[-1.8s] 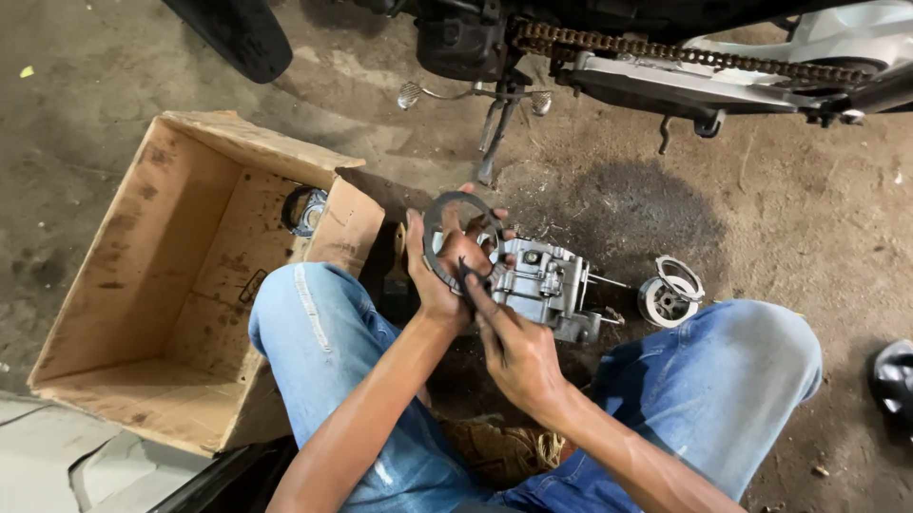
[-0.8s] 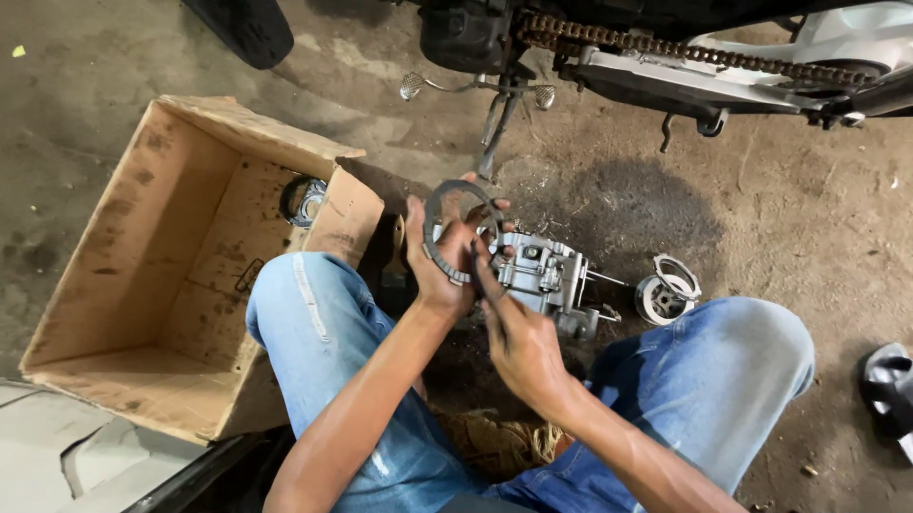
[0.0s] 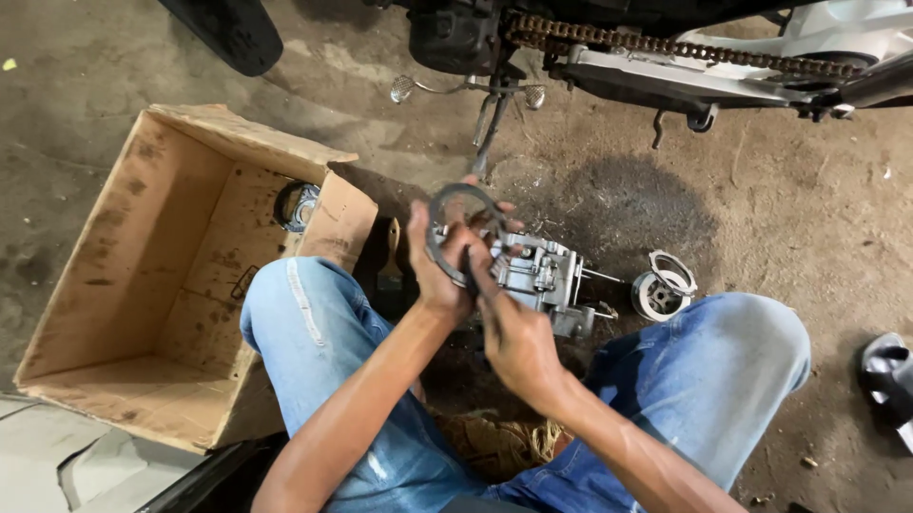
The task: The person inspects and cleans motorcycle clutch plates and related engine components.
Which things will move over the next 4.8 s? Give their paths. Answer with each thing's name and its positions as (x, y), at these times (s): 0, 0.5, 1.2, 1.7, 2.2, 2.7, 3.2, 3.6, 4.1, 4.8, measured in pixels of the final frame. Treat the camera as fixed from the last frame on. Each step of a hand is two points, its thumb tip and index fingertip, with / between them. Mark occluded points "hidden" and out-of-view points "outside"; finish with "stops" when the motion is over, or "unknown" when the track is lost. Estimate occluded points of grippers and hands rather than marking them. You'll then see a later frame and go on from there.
folded black sandpaper piece: (472, 274) (515, 290) (473, 275) (470, 272) (468, 272) (505, 297) (472, 280) stops
right hand: (485, 302)/(479, 260) (508, 293)/(502, 264) (484, 308)/(474, 267) (486, 306)/(475, 264) (485, 304)/(477, 262) (500, 305)/(497, 271) (474, 322)/(471, 278) (469, 329)/(465, 285) (481, 324)/(477, 279) (484, 319)/(473, 278)

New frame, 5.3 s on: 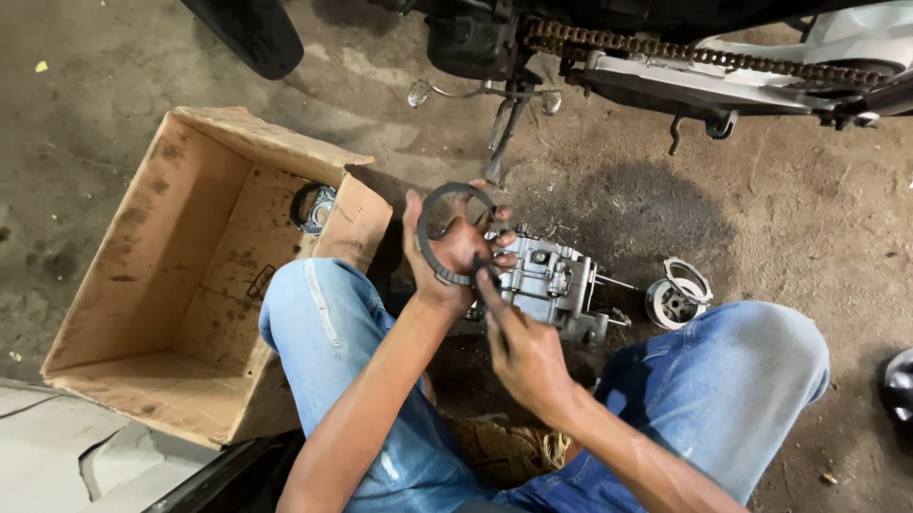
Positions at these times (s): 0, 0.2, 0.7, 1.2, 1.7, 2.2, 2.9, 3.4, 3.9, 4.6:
dark ring-shaped clutch friction plate: (458, 234) (463, 239) (458, 239) (466, 245) (463, 248) (471, 244) (476, 242) (487, 239) (469, 234) (465, 237)
folded black sandpaper piece: (481, 281) (484, 272) (477, 283) (476, 285) (469, 288) (473, 293) (493, 285) (499, 287) (475, 287) (472, 285)
left hand: (406, 196)/(478, 186) (410, 200)/(486, 191) (405, 201)/(477, 191) (414, 208)/(484, 199) (408, 216)/(473, 197) (418, 215)/(483, 194) (416, 201)/(497, 194) (436, 215)/(492, 181) (413, 211)/(465, 173) (417, 210)/(462, 181)
right hand: (493, 316)/(483, 274) (497, 304)/(487, 259) (494, 320)/(483, 278) (491, 324)/(480, 280) (484, 329)/(474, 286) (483, 332)/(477, 282) (502, 302)/(493, 267) (501, 300)/(492, 273) (490, 322)/(478, 281) (486, 321)/(475, 279)

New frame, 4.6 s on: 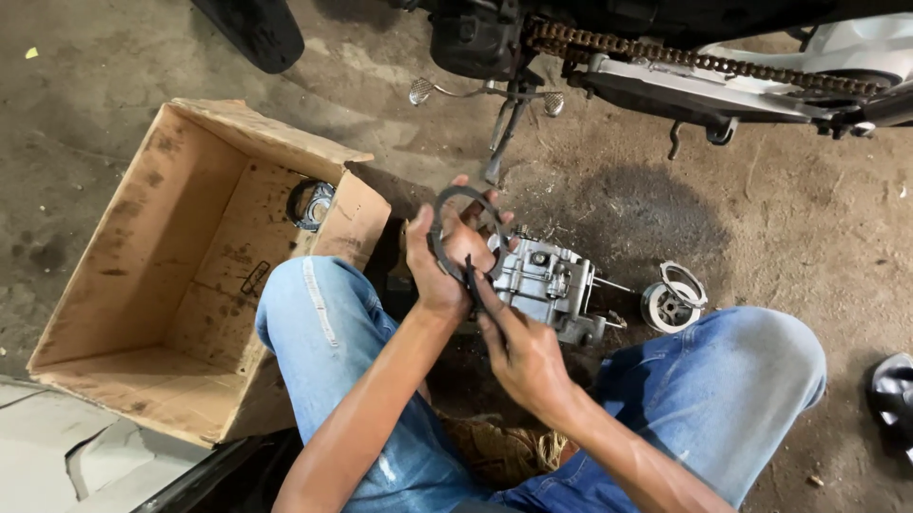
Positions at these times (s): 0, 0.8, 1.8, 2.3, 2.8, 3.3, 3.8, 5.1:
dark ring-shaped clutch friction plate: (468, 235) (468, 237) (477, 244) (478, 243) (468, 236) (478, 240) (477, 246) (487, 247)
left hand: (420, 207)/(466, 179) (425, 211)/(467, 183) (428, 208)/(482, 192) (431, 206)/(482, 192) (420, 203)/(470, 184) (431, 205)/(481, 186) (433, 211)/(484, 191) (446, 215)/(490, 196)

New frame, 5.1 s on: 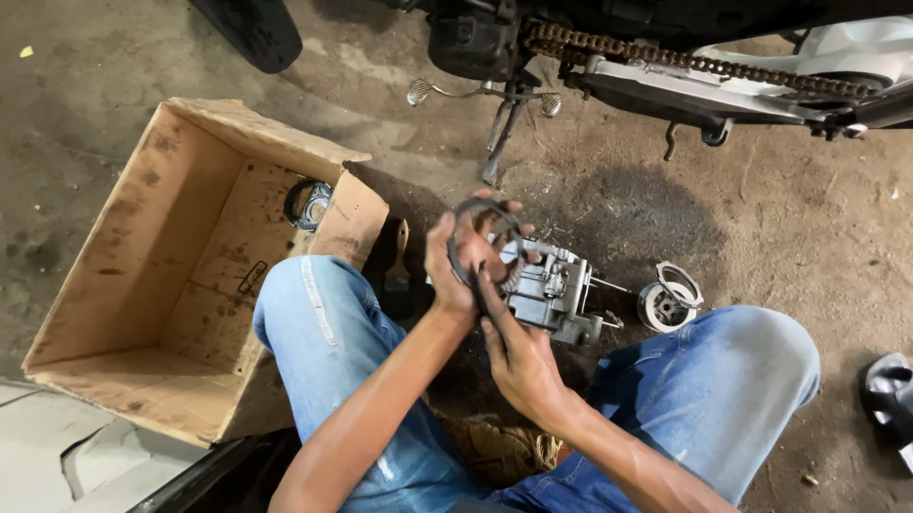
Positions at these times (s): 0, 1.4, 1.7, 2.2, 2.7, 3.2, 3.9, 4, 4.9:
dark ring-shaped clutch friction plate: (485, 247) (469, 235) (474, 239) (480, 245) (476, 243) (485, 243) (468, 238) (468, 236) (476, 240)
folded black sandpaper piece: (479, 291) (520, 295) (506, 291) (476, 281) (483, 279) (558, 273) (489, 292) (486, 292) (472, 295)
left hand: (445, 215)/(489, 196) (419, 201)/(469, 178) (429, 204)/(480, 186) (431, 208)/(489, 191) (424, 209)/(490, 184) (438, 205)/(497, 185) (417, 209)/(476, 174) (415, 209)/(475, 172) (429, 207)/(484, 182)
right hand: (486, 326)/(482, 276) (503, 302)/(525, 248) (496, 306)/(507, 277) (488, 316)/(483, 272) (501, 306)/(487, 264) (549, 277)/(558, 236) (500, 317)/(489, 279) (503, 313)/(489, 281) (492, 320)/(478, 273)

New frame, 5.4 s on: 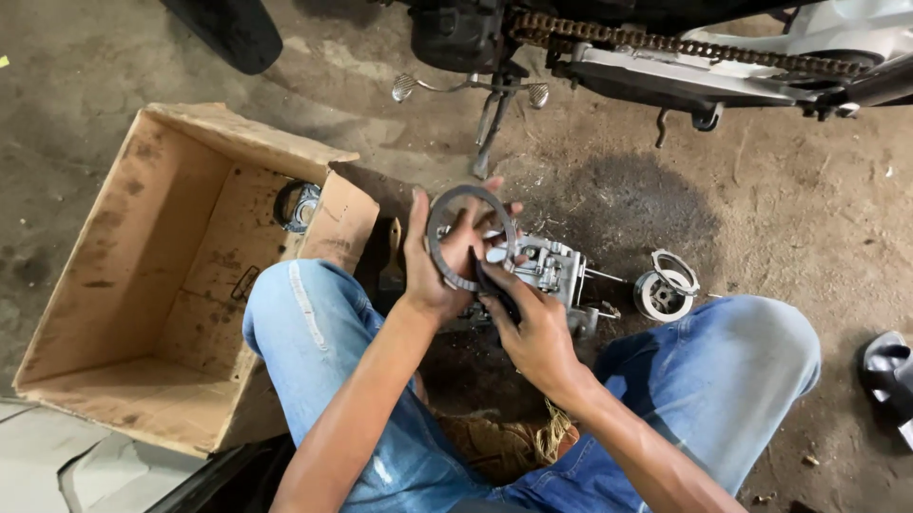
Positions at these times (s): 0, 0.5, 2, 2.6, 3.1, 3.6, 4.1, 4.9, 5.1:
folded black sandpaper piece: (495, 289) (520, 281) (480, 284) (489, 274) (540, 257) (499, 270) (494, 270) stops
left hand: (411, 192)/(500, 181) (432, 204)/(486, 173) (409, 198)/(461, 161) (415, 198)/(471, 161) (410, 194)/(460, 153) (420, 203)/(486, 169) (392, 194)/(459, 159) (406, 188)/(473, 163) (432, 203)/(498, 177)
right hand: (485, 300)/(488, 266) (510, 288)/(523, 250) (491, 313)/(481, 270) (500, 307)/(493, 261) (543, 276)/(546, 233) (505, 297)/(494, 257) (507, 298)/(495, 256) (508, 308)/(492, 268) (504, 307)/(488, 265)

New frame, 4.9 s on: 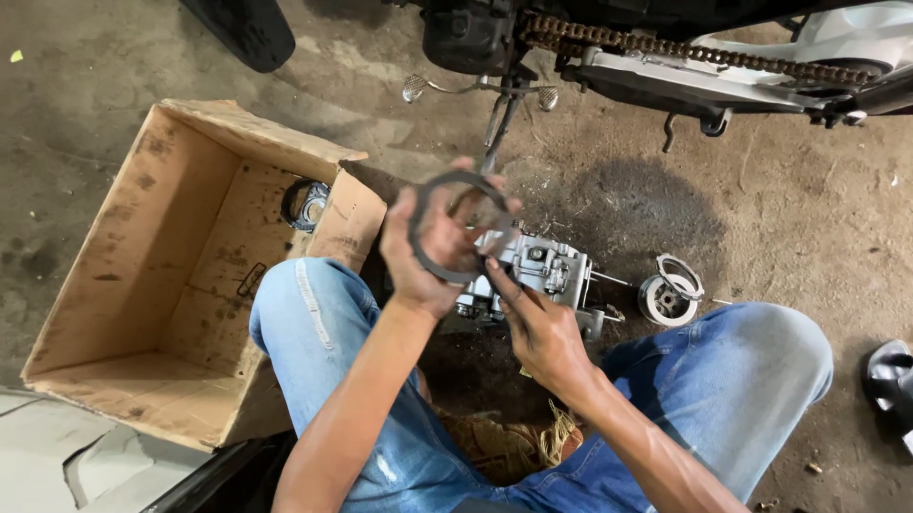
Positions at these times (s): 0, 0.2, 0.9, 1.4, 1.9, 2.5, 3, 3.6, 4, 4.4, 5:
dark ring-shaped clutch friction plate: (459, 225) (478, 238) (509, 226) (486, 225) (489, 236) (484, 234) (469, 221) (472, 225) (471, 231) (477, 232) (478, 237)
folded black sandpaper piece: (489, 274) (492, 275) (518, 282) (555, 279) (489, 266) (492, 263) (483, 277) (481, 276) (481, 276) (517, 235) (518, 250)
left hand: (403, 187)/(469, 162) (429, 202)/(494, 176) (455, 210)/(524, 182) (430, 203)/(499, 163) (441, 212)/(491, 167) (444, 213)/(495, 167) (426, 199)/(471, 152) (429, 205)/(480, 156) (427, 208)/(481, 162) (431, 214)/(498, 165) (430, 222)/(500, 174)
right hand: (505, 307)/(489, 266) (502, 305)/(486, 264) (518, 287)/(513, 264) (541, 277)/(549, 256) (499, 302)/(489, 266) (501, 298)/(495, 260) (497, 310)/(480, 275) (501, 310)/(482, 271) (495, 307)/(479, 273) (532, 266)/(517, 222) (530, 273)/(525, 239)

